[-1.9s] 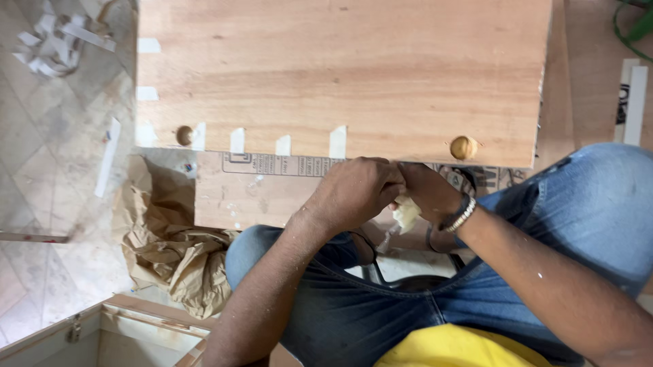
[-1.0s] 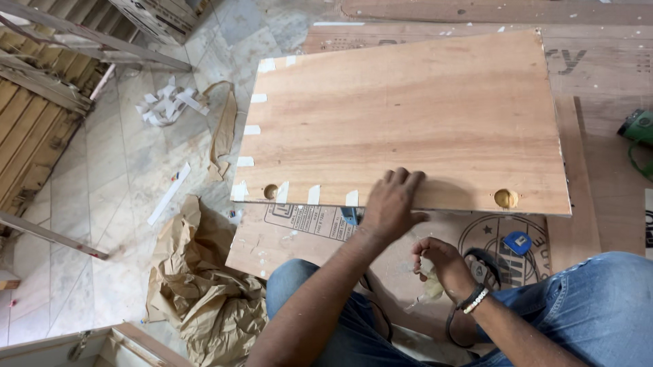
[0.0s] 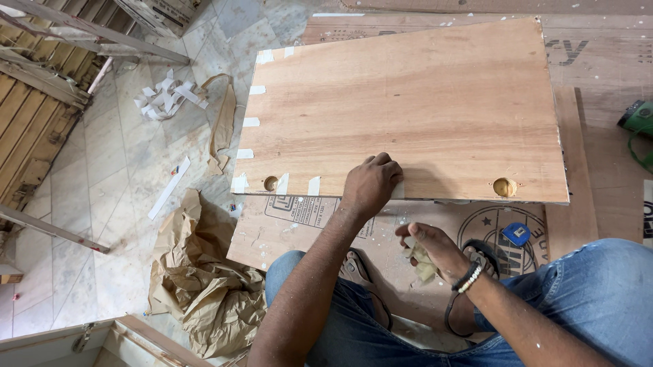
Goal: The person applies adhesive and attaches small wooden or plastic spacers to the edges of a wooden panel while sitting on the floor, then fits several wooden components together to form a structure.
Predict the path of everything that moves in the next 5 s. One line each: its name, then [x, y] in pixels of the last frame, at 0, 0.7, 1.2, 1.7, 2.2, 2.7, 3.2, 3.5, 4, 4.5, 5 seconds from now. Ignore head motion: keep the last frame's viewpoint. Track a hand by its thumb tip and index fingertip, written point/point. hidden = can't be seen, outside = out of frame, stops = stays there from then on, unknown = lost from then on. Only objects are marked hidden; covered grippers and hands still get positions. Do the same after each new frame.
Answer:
plywood panel with two hinge holes: [404, 117] [404, 117] [400, 125] [382, 136] [396, 87] [431, 93] [412, 93] [432, 59] [468, 74] [468, 74] [421, 93]
crumpled wad of masking tape: [423, 263] [427, 252] [423, 239] [401, 249] [413, 235] [445, 251] [417, 241] [421, 234] [402, 226] [419, 242] [448, 249]
masking tape strip: [398, 189] [401, 215] hidden hidden hidden hidden hidden hidden hidden hidden hidden
masking tape strip: [346, 188] [346, 188] hidden hidden hidden [398, 186] hidden hidden hidden hidden hidden
left hand: [402, 175]/[396, 176] [403, 255]/[407, 245] [384, 231]/[382, 168] [407, 200]/[420, 164] [399, 202]/[388, 177] [396, 208]/[387, 170] [386, 196]/[386, 169] [381, 188]/[377, 169] [376, 179]/[371, 175] [418, 222]/[413, 217] [374, 198]/[383, 153]
right hand: [415, 226]/[397, 238] [405, 221]/[402, 236] [410, 212]/[407, 217] [401, 250]/[395, 221] [410, 216]/[407, 224] [459, 203]/[431, 229] [430, 203]/[406, 218] [430, 186]/[406, 215] [402, 186]/[384, 212] [405, 206]/[392, 211] [425, 222]/[424, 225]

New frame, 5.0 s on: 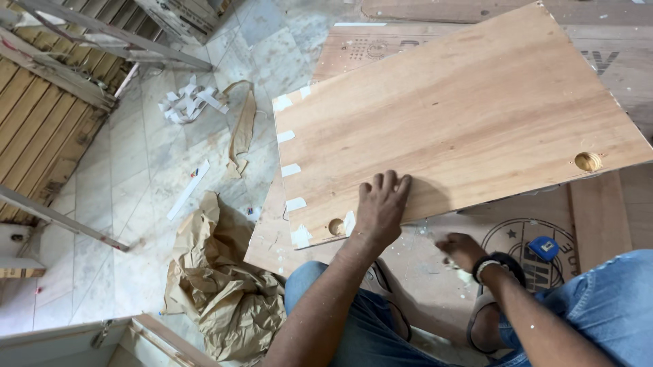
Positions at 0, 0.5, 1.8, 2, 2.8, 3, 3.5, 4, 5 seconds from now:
plywood panel with two hinge holes: [449, 124] [438, 134] [444, 128] [427, 126] stops
crumpled wad of masking tape: [461, 271] [452, 247] [431, 264] [433, 266] [433, 264] [433, 264] [418, 275] stops
masking tape strip: hidden hidden [410, 207] [409, 210] [387, 216] [381, 218] [405, 241] stops
masking tape strip: [349, 222] [349, 222] [349, 222] [349, 222] [349, 222] [354, 228] [366, 239] stops
left hand: [390, 216]/[401, 173] [400, 236]/[393, 164] [408, 211]/[402, 193] [405, 205]/[399, 203] [380, 223]/[371, 199] [374, 228]/[368, 205] [368, 214]/[366, 211] [371, 225]/[369, 218] [370, 220]/[371, 216]
right hand: [438, 242]/[437, 245] [443, 219]/[436, 217] [422, 228]/[420, 234] [423, 225]/[412, 232] [418, 228]/[418, 235] [418, 243]/[420, 240] [405, 249]/[395, 235] [411, 252]/[397, 238] [408, 247]/[397, 239]

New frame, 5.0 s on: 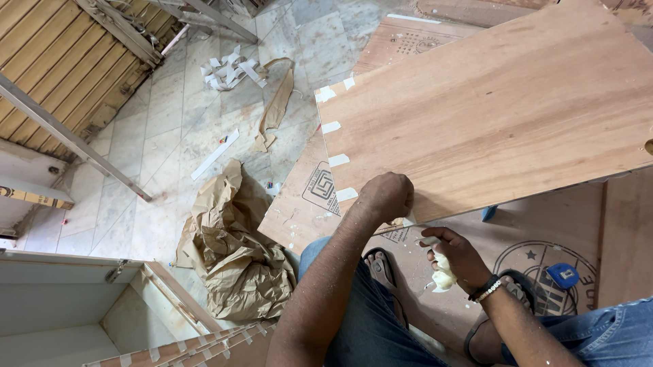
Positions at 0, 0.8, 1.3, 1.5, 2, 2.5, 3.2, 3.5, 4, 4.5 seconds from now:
plywood panel with two hinge holes: [495, 112] [495, 112] [495, 112] [495, 112] [495, 112] [495, 112] [483, 118] [483, 120] [493, 120] [478, 120]
crumpled wad of masking tape: [443, 273] [439, 271] [439, 270] [434, 267] [432, 261] [435, 271] [438, 249] [477, 242] [538, 231] [494, 283]
masking tape strip: [408, 220] [407, 215] [437, 224] hidden hidden hidden hidden hidden hidden hidden
left hand: [401, 210]/[403, 207] [397, 198]/[399, 199] [432, 239]/[420, 239] [437, 239]/[432, 237] [413, 233]/[410, 227] [421, 247]/[427, 242] [430, 232]/[415, 210] [437, 256]/[464, 187] [456, 230]/[492, 183] [417, 274]/[422, 218]
right hand: [434, 244]/[423, 235] [429, 238]/[421, 235] [438, 231]/[416, 238] [433, 225]/[414, 234] [438, 218]/[411, 232] [434, 239]/[420, 244] [436, 256]/[442, 253] [477, 233]/[478, 227] [562, 213]/[552, 207] [495, 244]/[489, 242]

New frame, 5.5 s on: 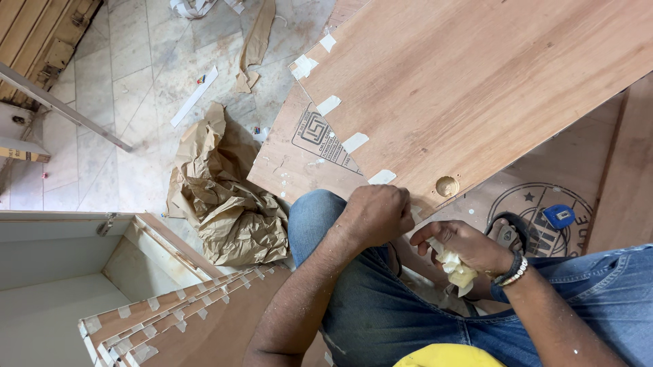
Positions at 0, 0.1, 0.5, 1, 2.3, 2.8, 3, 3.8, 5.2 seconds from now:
plywood panel with two hinge holes: [480, 61] [480, 61] [480, 61] [473, 74] [483, 72] [473, 62] [476, 57] [465, 56] [481, 56]
crumpled wad of masking tape: [457, 271] [454, 267] [451, 257] [480, 257] [547, 219] [532, 269] [490, 301] [465, 276] [478, 279]
masking tape strip: [416, 214] [427, 221] [420, 235] hidden hidden hidden hidden hidden hidden
masking tape strip: [382, 178] [382, 178] [412, 193] hidden [588, 166] hidden hidden hidden hidden
masking tape strip: [355, 142] [355, 142] [355, 142] [355, 142] [355, 142] [355, 142] [355, 142] [355, 142] [534, 235]
left hand: [405, 215]/[397, 216] [412, 226]/[405, 228] [425, 213]/[412, 190] [420, 213]/[451, 170] [464, 256]/[489, 226] [470, 236]/[465, 224] [463, 238]/[457, 234] [444, 235]/[471, 191] [499, 238]/[502, 201]
right hand: [434, 226]/[415, 246] [442, 215]/[420, 247] [424, 237]/[426, 249] [447, 242]/[450, 252] [567, 191]/[586, 153] [550, 214]/[512, 244] [496, 246]/[457, 274] [457, 239]/[455, 242] [483, 244]/[478, 239]

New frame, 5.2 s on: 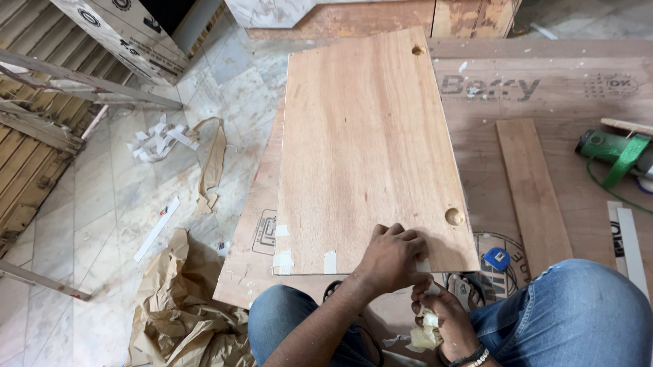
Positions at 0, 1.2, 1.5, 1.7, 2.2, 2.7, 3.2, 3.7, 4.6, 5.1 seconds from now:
plywood panel with two hinge holes: [367, 148] [365, 153] [371, 151] [370, 143] [377, 140] [378, 141] [378, 141] [386, 146] [369, 144] [381, 130]
crumpled wad of masking tape: [426, 330] [424, 303] [416, 311] [417, 306] [411, 308] [415, 306] [404, 286] [415, 295] [407, 309] [401, 292]
masking tape strip: [331, 262] [331, 262] [331, 262] [331, 262] [331, 262] [331, 262] [331, 262] hidden hidden [384, 226]
left hand: [425, 283]/[420, 251] [390, 271]/[397, 215] [408, 269]/[406, 212] [411, 262]/[406, 206] [394, 254]/[394, 218] [395, 250]/[387, 232] [395, 252]/[390, 250] [376, 247]/[395, 213] [408, 256]/[413, 221] [390, 256]/[386, 219]
right hand: [423, 295]/[418, 291] [422, 282]/[417, 283] [413, 287]/[407, 267] [420, 284]/[414, 265] [416, 262]/[400, 271] [419, 264]/[407, 268] [407, 234]/[388, 255] [406, 266]/[402, 272] [406, 275]/[401, 259] [430, 249]/[403, 268]

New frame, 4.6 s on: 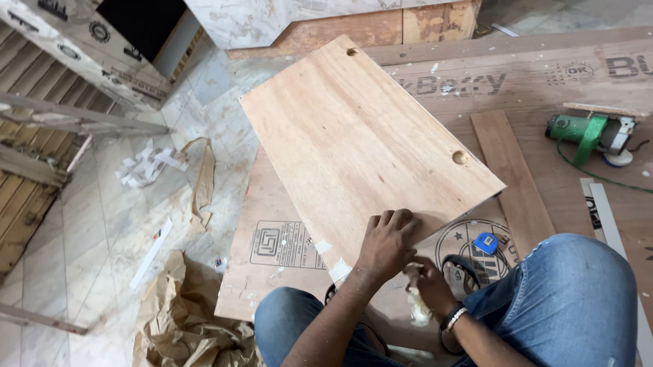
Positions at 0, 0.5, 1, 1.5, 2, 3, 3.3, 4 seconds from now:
plywood panel with two hinge holes: [362, 148] [372, 134] [372, 141] [368, 151] [368, 151] [375, 138] [378, 144] [376, 150]
crumpled wad of masking tape: [418, 307] [411, 291] [413, 290] [416, 298] [415, 291] [407, 293] [405, 295] [407, 303]
left hand: [413, 254]/[414, 219] [395, 256]/[388, 220] [400, 252]/[387, 240] [408, 267]/[399, 270] [400, 269]/[399, 249] [382, 272]/[370, 223] [382, 272]/[366, 230] [372, 256]/[372, 246]
right hand: [413, 273]/[406, 258] [434, 245]/[409, 267] [423, 244]/[405, 261] [415, 249]/[401, 263] [409, 251]/[400, 267] [408, 268]/[405, 263] [410, 257]/[400, 265] [408, 260]/[401, 271]

